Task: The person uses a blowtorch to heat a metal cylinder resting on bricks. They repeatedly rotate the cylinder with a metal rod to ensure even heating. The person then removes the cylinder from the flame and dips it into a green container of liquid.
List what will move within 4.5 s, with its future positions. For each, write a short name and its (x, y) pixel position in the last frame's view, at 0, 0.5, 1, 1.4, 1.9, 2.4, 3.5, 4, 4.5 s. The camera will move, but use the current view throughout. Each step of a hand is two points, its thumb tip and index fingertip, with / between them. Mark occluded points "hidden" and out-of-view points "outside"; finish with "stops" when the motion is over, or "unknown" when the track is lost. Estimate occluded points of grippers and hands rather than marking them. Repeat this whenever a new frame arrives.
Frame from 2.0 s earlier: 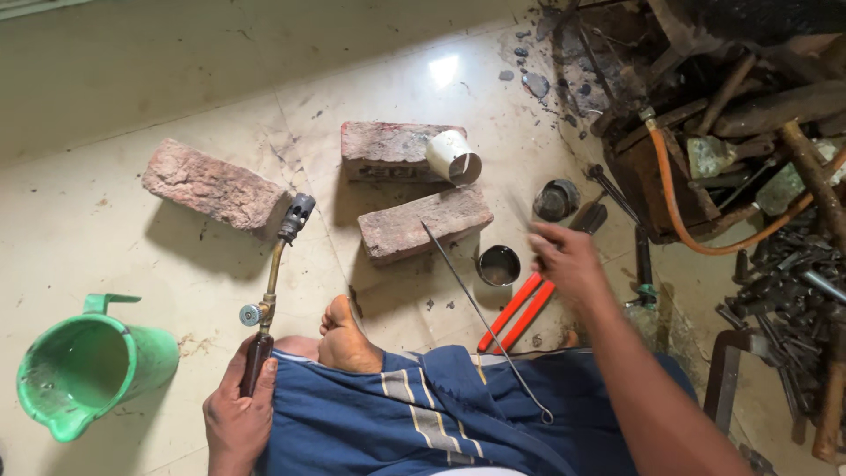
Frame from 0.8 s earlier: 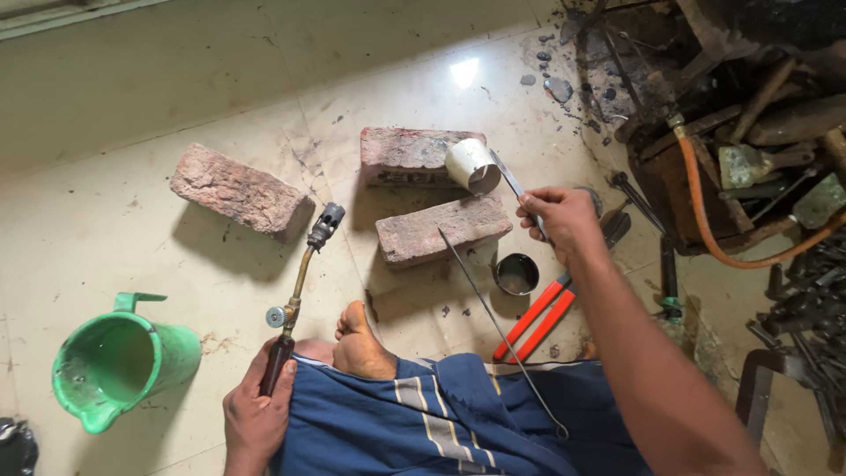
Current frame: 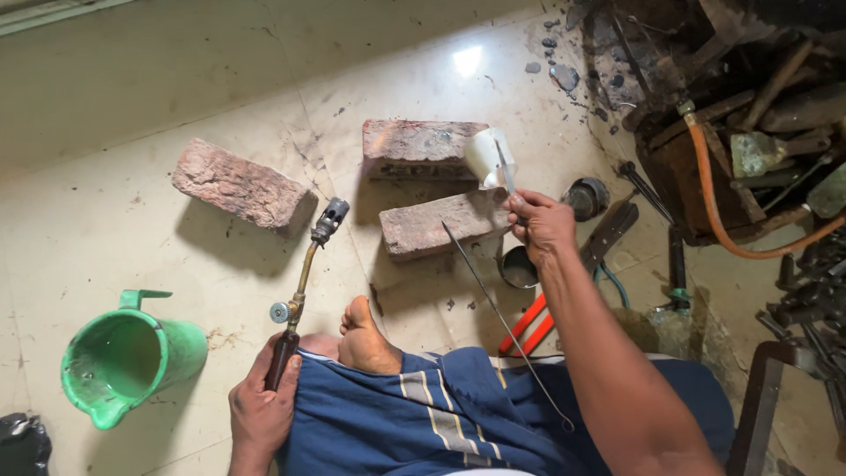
brass blowtorch with brown handle: (297, 296) (299, 296) (301, 296) (302, 296) (308, 295) (333, 293) (456, 323) (443, 319) (440, 315)
silver metal cylinder: (489, 157) (502, 155) (477, 205) (488, 206) (476, 206) stops
steel tweezers: (508, 177) (507, 190) (507, 223) (514, 223) (495, 211) (615, 278) (638, 330) stops
left hand: (295, 358)/(281, 334) (296, 357)/(282, 333) (298, 357)/(284, 332) (298, 357)/(284, 333) (301, 356)/(287, 331) (325, 360)/(314, 330) (431, 388)/(419, 345) (418, 393)/(406, 347) (416, 388)/(401, 343)
right hand: (512, 194)/(512, 187) (527, 210)/(525, 196) (527, 236)/(521, 229) (543, 232)/(532, 224) (529, 195)/(528, 210) (642, 298)/(635, 273) (429, 321)/(455, 313) (430, 319)/(431, 297) (424, 316)/(424, 292)

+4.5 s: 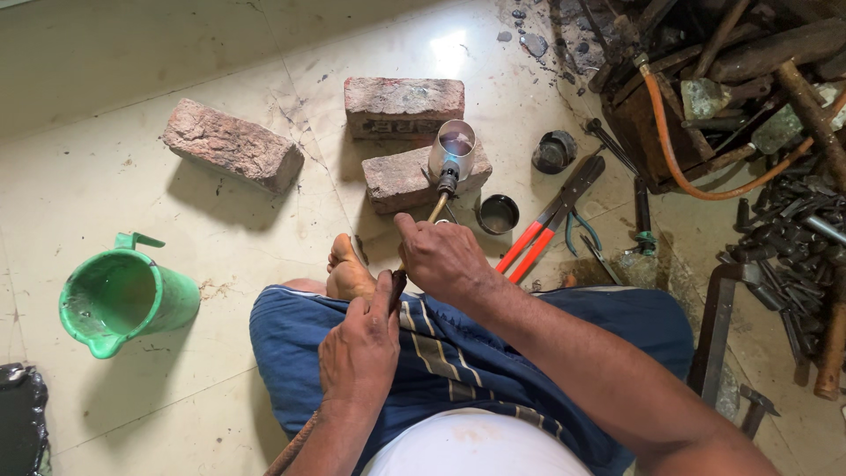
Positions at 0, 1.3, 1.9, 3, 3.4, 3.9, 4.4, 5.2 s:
brass blowtorch with brown handle: (419, 243) (424, 243) (416, 243) (399, 233) (410, 229) (418, 237) (414, 245) (418, 245)
left hand: (398, 311)/(384, 272) (397, 311)/(385, 272) (394, 313)/(379, 269) (382, 298)/(364, 260) (391, 293)/(374, 252) (396, 302)/(381, 260) (391, 312)/(378, 268) (395, 313)/(382, 266)
right hand: (404, 244)/(404, 223) (397, 265)/(419, 206) (522, 255)/(536, 242) (507, 268)/(524, 248) (505, 270)/(522, 248) (503, 272)/(520, 249) stops

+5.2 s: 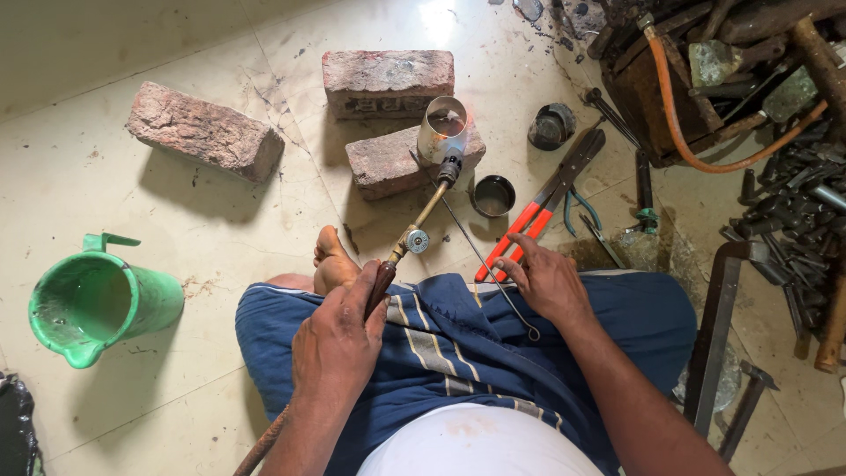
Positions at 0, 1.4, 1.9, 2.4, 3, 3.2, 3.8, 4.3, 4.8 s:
brass blowtorch with brown handle: (407, 234) (399, 244) (398, 246) (393, 241) (384, 217) (377, 214) (371, 229) stops
left hand: (386, 307)/(370, 259) (377, 314)/(367, 268) (379, 315)/(364, 272) (375, 310)/(360, 267) (370, 284)/(353, 246) (365, 277)/(346, 241) (357, 296)/(342, 256) stops

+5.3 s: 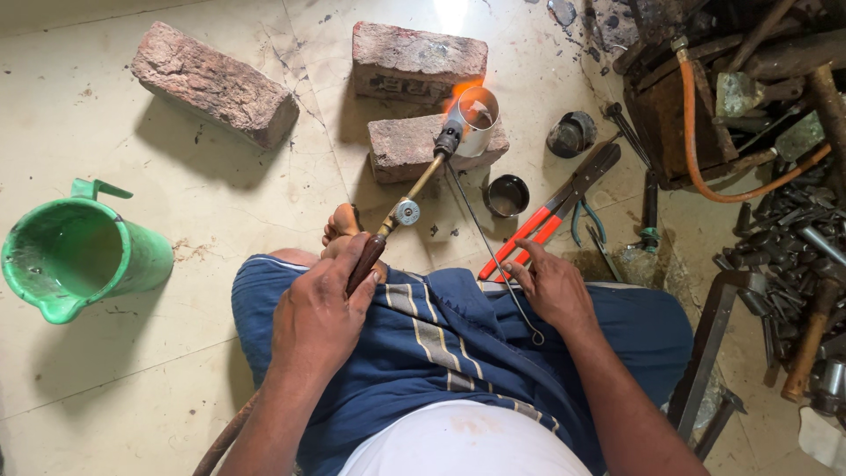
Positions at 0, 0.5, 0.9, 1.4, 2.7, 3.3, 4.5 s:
brass blowtorch with brown handle: (399, 208) (407, 204) (411, 205) (427, 213) (422, 194) (434, 179) (454, 231)
left hand: (376, 276)/(363, 232) (386, 269)/(369, 228) (389, 273)/(371, 230) (400, 282)/(384, 236) (399, 257)/(384, 218) (407, 245)/(388, 205) (426, 305)/(409, 251)

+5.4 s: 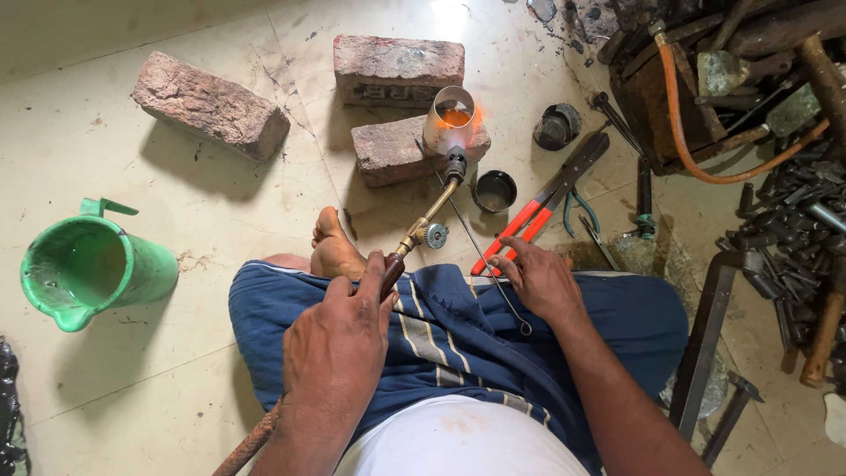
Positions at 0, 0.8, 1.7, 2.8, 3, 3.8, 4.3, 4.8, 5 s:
brass blowtorch with brown handle: (419, 227) (397, 194) (374, 218) (366, 220) (362, 220) (382, 209) (397, 213) (381, 189) (319, 174)
thin metal rod with loop end: (469, 235) (469, 235) (469, 235) (469, 235) (469, 235) (469, 235) (469, 235) (463, 224) (461, 219)
left hand: (394, 302)/(375, 252) (378, 265)/(357, 221) (356, 287)/(336, 242) (349, 284)/(331, 250) (348, 284)/(330, 251) (370, 274)/(349, 235) (379, 278)/(360, 234) (363, 256)/(350, 220) (303, 235)/(289, 207)
right hand: (492, 259)/(505, 237) (490, 258)/(503, 237) (492, 256)/(504, 232) (362, 268)/(351, 211) (366, 262)/(350, 214) (406, 235)/(389, 191) (395, 236)/(422, 206) (376, 176)/(407, 184) (355, 197)/(387, 192)

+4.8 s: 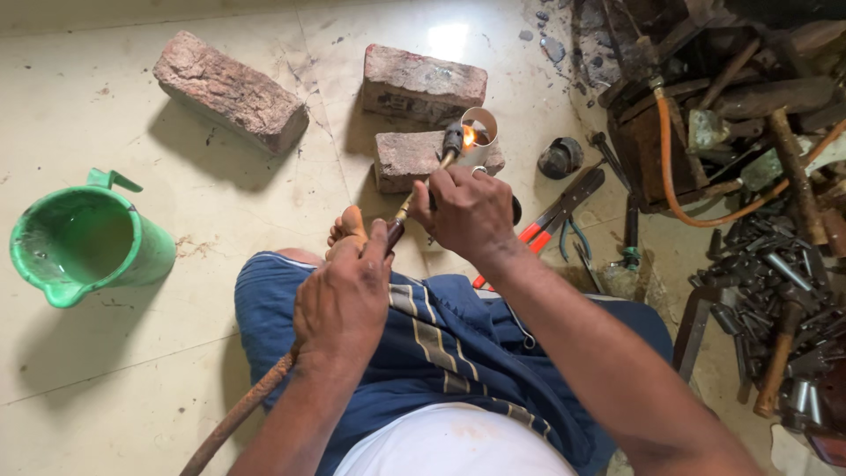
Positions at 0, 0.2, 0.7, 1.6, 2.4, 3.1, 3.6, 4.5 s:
brass blowtorch with brown handle: (414, 197) (350, 176) (225, 128) (221, 139) stops
silver metal cylinder: (473, 136) (473, 136) (473, 136) (473, 136) (473, 136) (473, 136) (473, 140) (382, 104)
steel tweezers: (588, 271) (588, 271) (588, 271) hidden (584, 266) (577, 169) (502, 145) (422, 108)
thin metal rod with loop end: (475, 241) (474, 236) (471, 223) (525, 117) (525, 117) (525, 117) (525, 117) hidden
left hand: (388, 260)/(378, 224) (325, 233)/(313, 203) (226, 173)/(204, 167) (280, 262)/(245, 229) (283, 253)/(264, 241) (289, 253)/(271, 246) (292, 251)/(277, 244) (286, 238)/(270, 226)
right hand: (410, 183)/(438, 195) (390, 201)/(419, 200) (502, 297)/(514, 288) (557, 186)/(558, 181) (594, 279)/(599, 271) (596, 195)/(591, 174) (530, 158)/(522, 150) (455, 125)/(451, 118)

